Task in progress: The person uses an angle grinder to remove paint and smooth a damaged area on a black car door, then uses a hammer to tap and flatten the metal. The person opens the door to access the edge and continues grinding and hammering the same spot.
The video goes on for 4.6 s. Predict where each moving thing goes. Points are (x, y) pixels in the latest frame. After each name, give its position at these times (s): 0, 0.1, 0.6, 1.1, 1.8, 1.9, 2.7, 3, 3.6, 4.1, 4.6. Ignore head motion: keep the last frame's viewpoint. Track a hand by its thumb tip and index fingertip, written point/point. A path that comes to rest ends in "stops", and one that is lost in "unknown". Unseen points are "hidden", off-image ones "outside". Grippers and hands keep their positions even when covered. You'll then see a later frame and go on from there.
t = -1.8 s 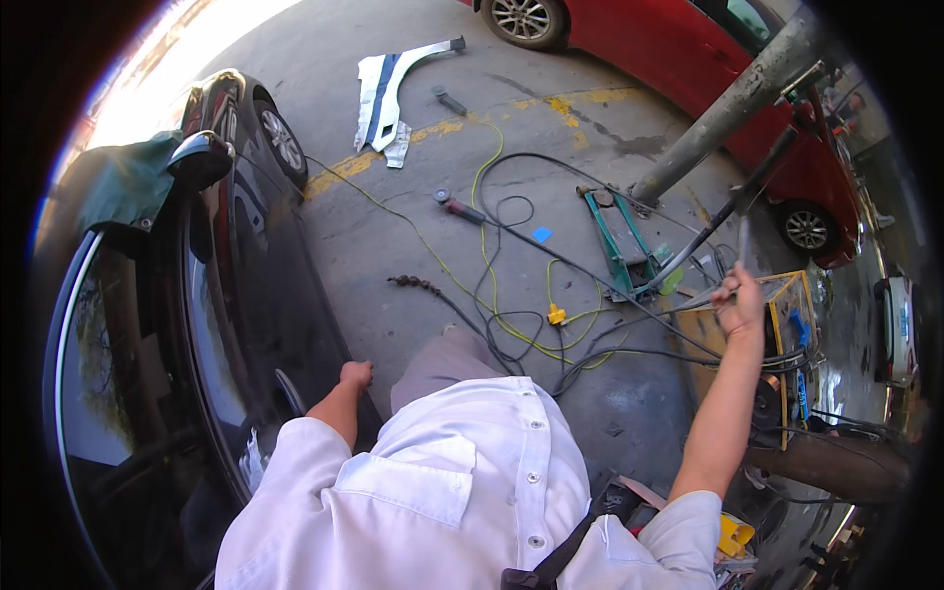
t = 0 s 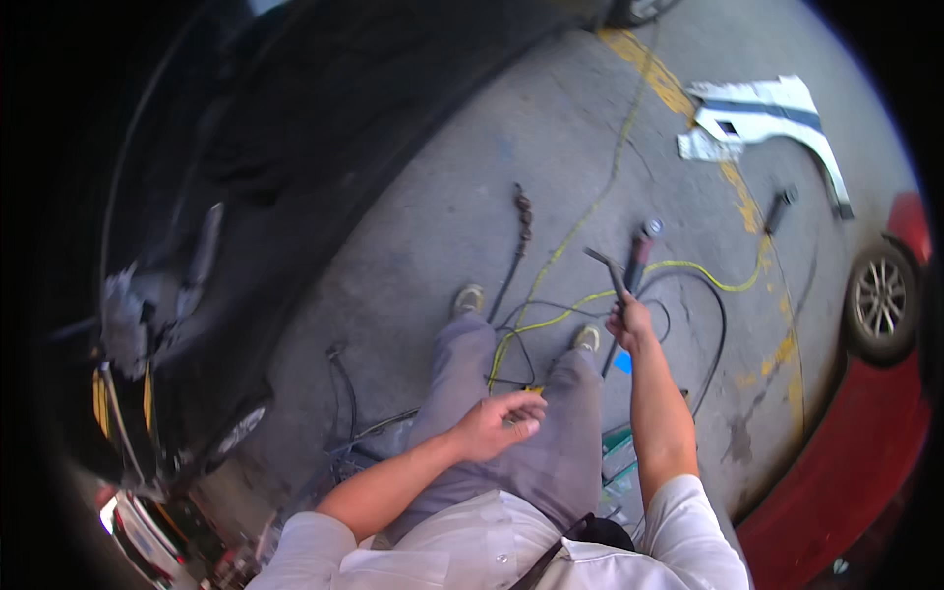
steel body hammer: (615, 277) (611, 275) (584, 248) stops
red and grey angle grinder: (640, 254) (640, 254) (641, 249) (638, 295) (771, 396) (777, 296) (741, 109) (723, 247) (499, 424) (435, 461) (210, 399)
left hand: (512, 413)/(520, 396) (552, 450)/(567, 426) (572, 450)/(583, 451) (543, 441)/(555, 443) (749, 471)/(774, 422) (778, 388)/(795, 351) (797, 174)/(792, 229) (732, 381)/(746, 356) (461, 549)/(523, 525) (383, 530)/(442, 513) (222, 459)/(242, 445)
right hand: (648, 311)/(640, 322) (621, 287)/(613, 297) (620, 274)/(636, 281) (609, 305)/(606, 313) unknown

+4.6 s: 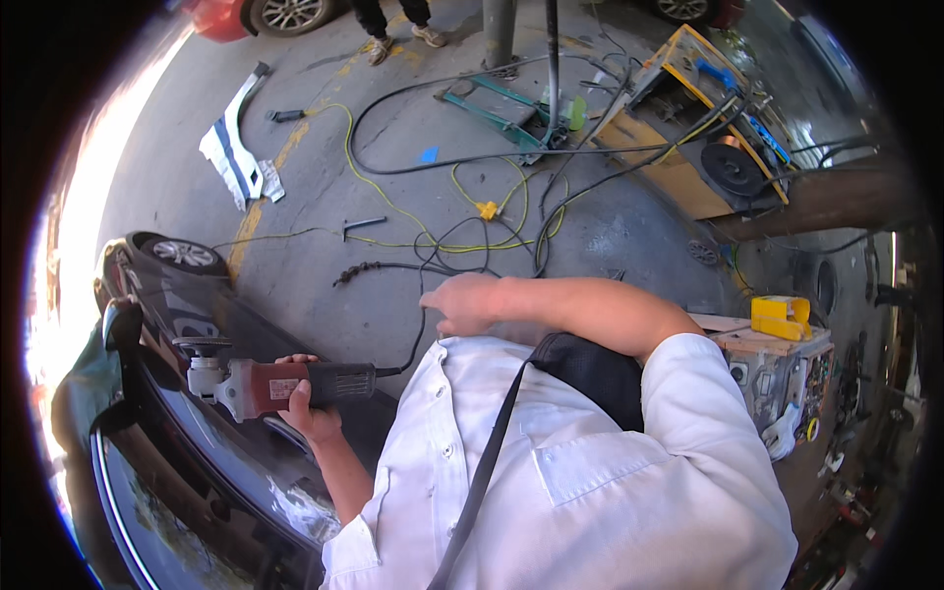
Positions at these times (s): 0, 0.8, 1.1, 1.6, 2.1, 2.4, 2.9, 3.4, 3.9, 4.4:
red and grey angle grinder: (274, 386) (244, 476) (197, 447) (223, 442) (329, 388) (308, 428) (345, 432) (399, 455) (398, 452) (397, 466)
left hand: (302, 388)/(278, 358) (244, 473)/(220, 460) (194, 437)/(176, 424) (235, 420)/(214, 410) (379, 386)/(362, 403) (382, 412)/(372, 428) (423, 378)/(415, 377) (423, 407)/(421, 422) (427, 408)/(431, 431) (420, 412)/(419, 429)
right hand: (444, 327)/(433, 308) (555, 335)/(556, 330) (559, 355)/(559, 349) (415, 265)/(405, 233) (336, 410)/(338, 402) (304, 440)/(302, 439) (360, 448)/(358, 445) (418, 458)/(408, 455) (415, 461)/(410, 459) (415, 470)/(404, 464)

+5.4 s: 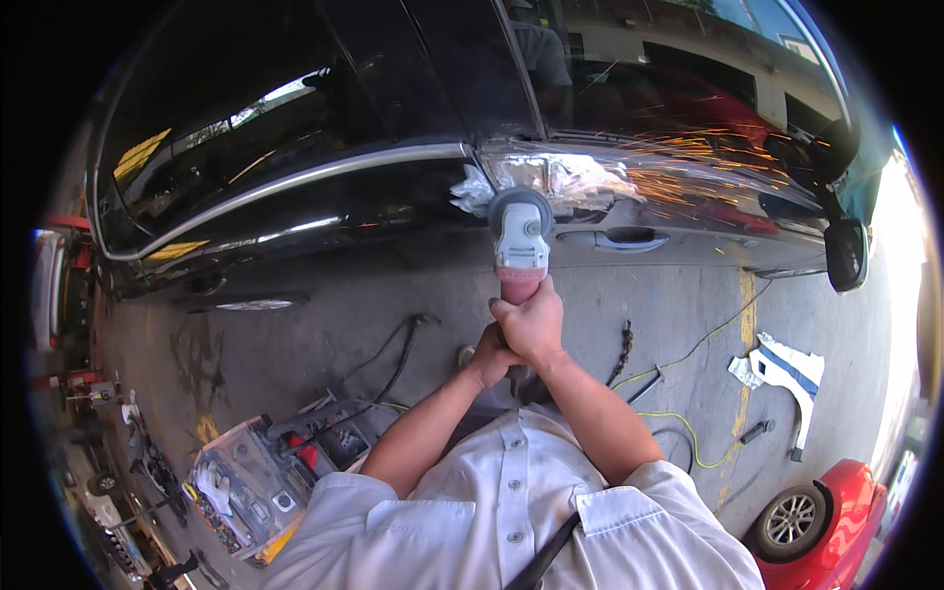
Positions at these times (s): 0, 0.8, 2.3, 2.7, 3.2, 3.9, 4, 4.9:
red and grey angle grinder: (519, 276) (543, 286) (564, 268) (588, 254) (595, 244) (571, 235) (588, 233) (539, 237)
left hand: (533, 363)/(534, 334) (541, 358)/(539, 329) (542, 343)/(527, 311) (571, 330)/(561, 309) (595, 326)/(593, 315) (598, 321)/(594, 308) (603, 322)/(600, 310) (564, 329)/(566, 313)
right hand: (499, 304)/(526, 288) (519, 302)/(538, 287) (542, 287)/(543, 283) (569, 271)/(572, 265) (579, 269)/(587, 259) (563, 266)/(574, 250) (577, 262)/(586, 250) (528, 272)/(548, 253)

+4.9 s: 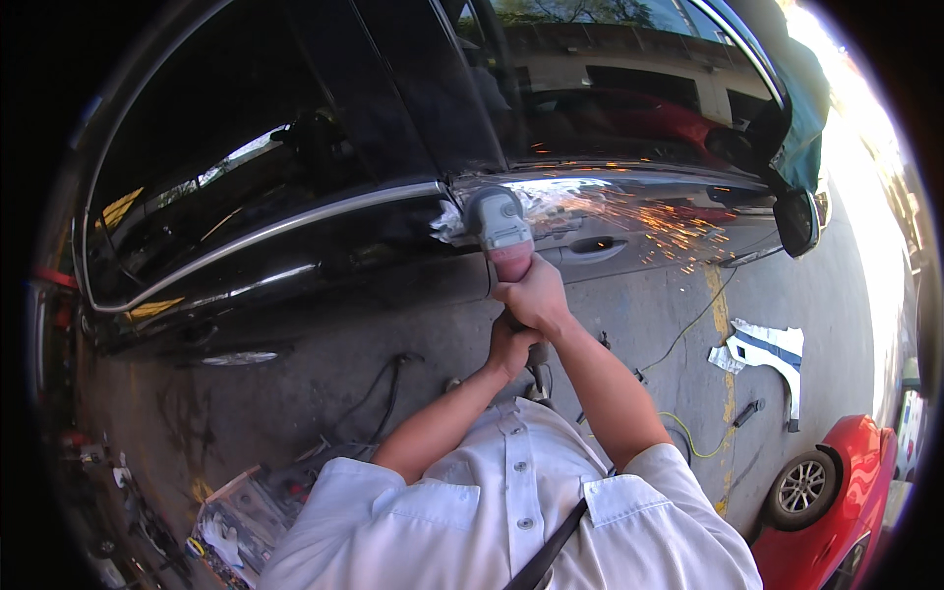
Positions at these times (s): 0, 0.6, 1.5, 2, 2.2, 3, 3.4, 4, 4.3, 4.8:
red and grey angle grinder: (510, 258) (512, 254) (514, 244) (545, 244) (513, 244) (517, 249) (500, 243) (503, 240) (498, 244) (500, 249)
left hand: (543, 337)/(543, 323) (542, 336)/(541, 322) (555, 321)/(556, 316) (567, 324)/(569, 319) (557, 324)/(557, 314) (551, 333)/(550, 320) (539, 321)/(540, 314) (544, 318)/(548, 313) (545, 325)/(548, 313) (537, 328)/(540, 314)
right hand: (505, 289)/(520, 271) (501, 283)/(517, 268) (497, 270)/(513, 258) (521, 265)/(538, 261) (505, 270)/(520, 261) (502, 279)/(520, 263) (485, 270)/(502, 255) (486, 271)/(507, 262) (488, 276)/(511, 255) (494, 277)/(517, 257)

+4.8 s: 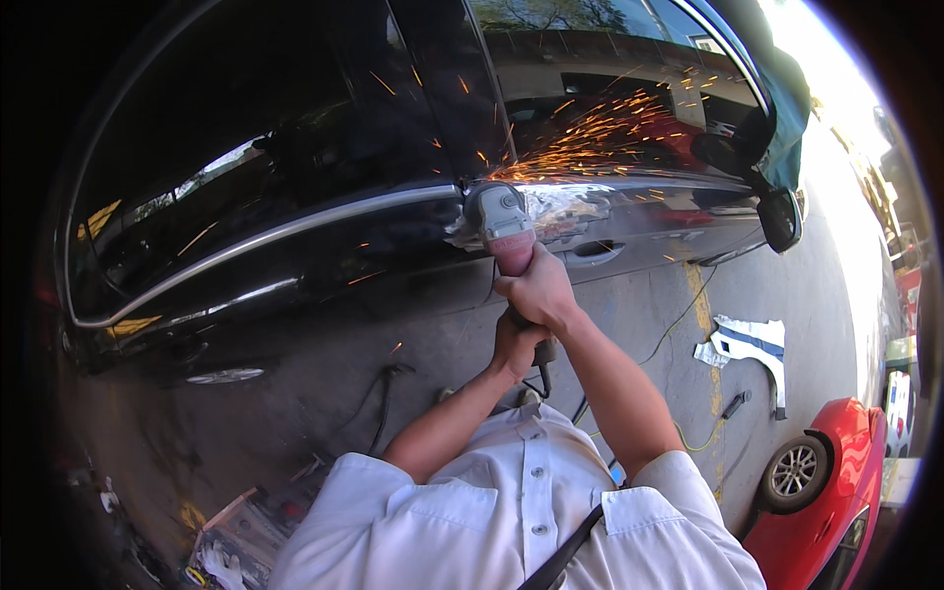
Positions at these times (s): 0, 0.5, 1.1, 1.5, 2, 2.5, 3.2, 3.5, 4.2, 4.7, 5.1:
red and grey angle grinder: (512, 252) (511, 251) (529, 249) (513, 256) (529, 254) (521, 288) (518, 286) (517, 294) (509, 307) (476, 310) (493, 299)
left hand: (551, 330)/(551, 316) (549, 331)/(550, 321) (554, 329)/(556, 322) (547, 333)/(548, 318) (549, 327)/(549, 314) (541, 360)/(539, 339) (538, 360)/(536, 344) (537, 368)/(535, 352) (506, 379)/(504, 351) (481, 380)/(476, 350) (478, 369)/(470, 344)
right hand: (508, 280)/(527, 260) (503, 280)/(521, 258) (513, 273)/(529, 259) (506, 280)/(528, 261) (515, 277)/(536, 261) (507, 308)/(528, 293) (502, 308)/(524, 290) (504, 320)/(523, 303) (486, 322)/(506, 307) (461, 327)/(480, 307) (469, 314)/(484, 299)

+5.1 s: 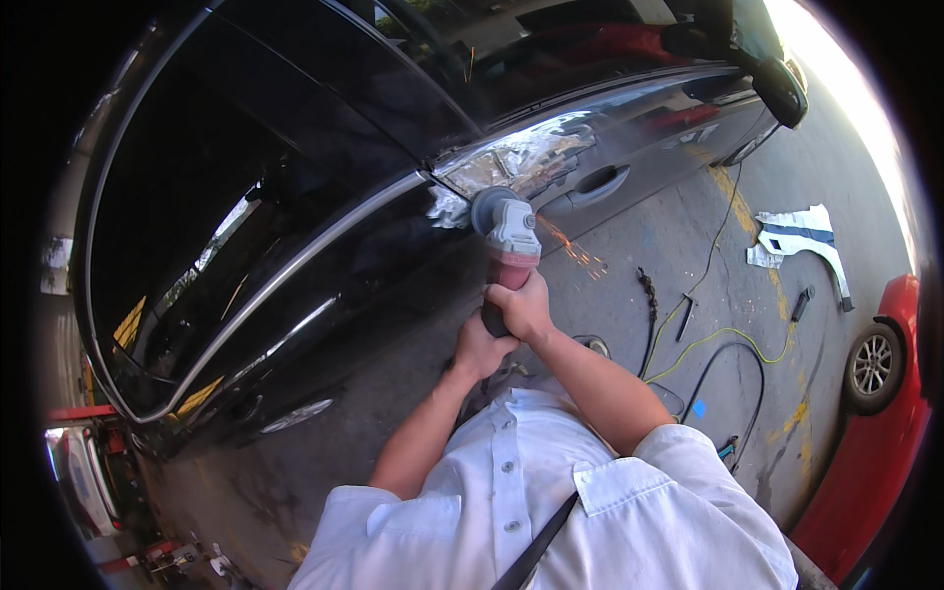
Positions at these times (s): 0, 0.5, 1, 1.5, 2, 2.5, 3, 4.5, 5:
red and grey angle grinder: (509, 267) (499, 282) (510, 266) (509, 242) (518, 256) (508, 283) (528, 266) (531, 260) (532, 255)
left hand: (516, 344)/(503, 319) (512, 345)/(496, 320) (520, 334)/(502, 310) (533, 325)/(531, 309) (535, 335)/(530, 308) (522, 355)/(514, 326) (532, 341)/(521, 310) (535, 341)/(538, 327) (543, 333)/(544, 318)
right hand: (487, 291)/(499, 270) (485, 301)/(493, 282) (495, 287)/(501, 271) (496, 276)/(519, 258) (500, 278)/(519, 256) (492, 302)/(510, 280) (507, 284)/(526, 263) (512, 281)/(535, 267) (516, 277)/(539, 262)

